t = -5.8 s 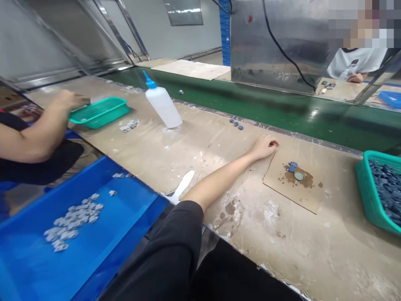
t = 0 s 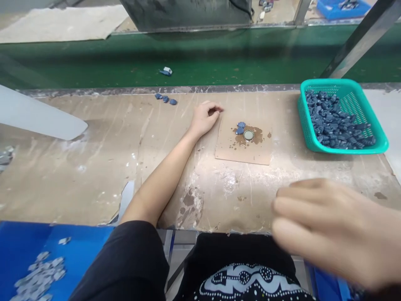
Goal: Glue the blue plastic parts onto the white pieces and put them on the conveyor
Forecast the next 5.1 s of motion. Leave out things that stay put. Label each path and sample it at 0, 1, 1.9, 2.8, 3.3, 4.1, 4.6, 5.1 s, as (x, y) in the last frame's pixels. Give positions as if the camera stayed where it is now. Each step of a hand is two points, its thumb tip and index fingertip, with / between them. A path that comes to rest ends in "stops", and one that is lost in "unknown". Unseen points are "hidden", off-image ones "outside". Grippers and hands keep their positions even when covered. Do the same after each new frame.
white and blue plastic piece: (166, 72) (199, 66) (206, 143) (227, 128) (236, 145) (237, 147) (246, 168) (259, 171)
small blue plastic part: hidden hidden (248, 134) (256, 128) (250, 141) (247, 148) (256, 168) (262, 168)
left hand: (216, 114)/(222, 111) (196, 71)/(200, 66) (222, 150)/(225, 135) (239, 135)/(242, 125) (246, 151)/(244, 138) (244, 152)/(247, 138) (256, 173)/(260, 156) (252, 171)/(269, 161)

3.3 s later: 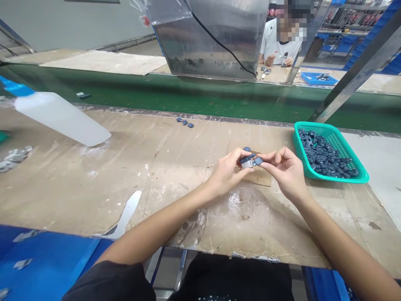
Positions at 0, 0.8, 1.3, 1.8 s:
white and blue plastic piece: (248, 161) (250, 163) (259, 177) (268, 180)
small blue plastic part: (258, 161) (256, 166) (265, 180) (269, 181)
left hand: (254, 169)/(252, 158) (253, 169)/(256, 158) (264, 186)/(267, 171) (260, 184)/(276, 174)
right hand: (261, 163)/(278, 164) (264, 164)/(268, 158) (270, 180)/(251, 161) (267, 187)/(260, 152)

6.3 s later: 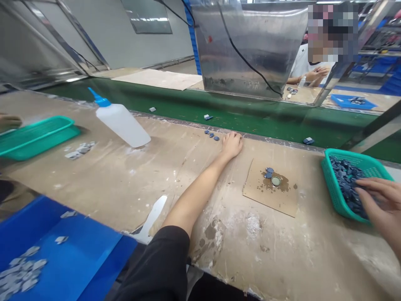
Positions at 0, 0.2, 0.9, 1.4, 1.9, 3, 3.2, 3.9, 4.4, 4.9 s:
white and blue plastic piece: (208, 117) (208, 117) (208, 117) (233, 126) (281, 144) (302, 161) (301, 166) (294, 161) (257, 132) (264, 128)
small blue plastic part: hidden (306, 179) (278, 177) (281, 172) (314, 160) (309, 160) (309, 167) (303, 161) hidden hidden
left hand: (240, 142)/(242, 138) (240, 141)/(241, 138) (233, 136)/(234, 126) (238, 116)/(233, 116) (285, 149)/(287, 139) (313, 172)/(305, 165) (312, 177)/(302, 172) (310, 173)/(303, 166) (258, 132)/(258, 126) (223, 123)/(216, 113)
right hand: (357, 188)/(356, 182) (310, 181)/(304, 178) (285, 179)/(274, 172) (287, 174)/(277, 176) (318, 160)/(316, 154) (305, 177)/(311, 145) (299, 178)/(302, 172) (290, 171)/(299, 168) (346, 176)/(335, 166) (350, 178)/(340, 169)

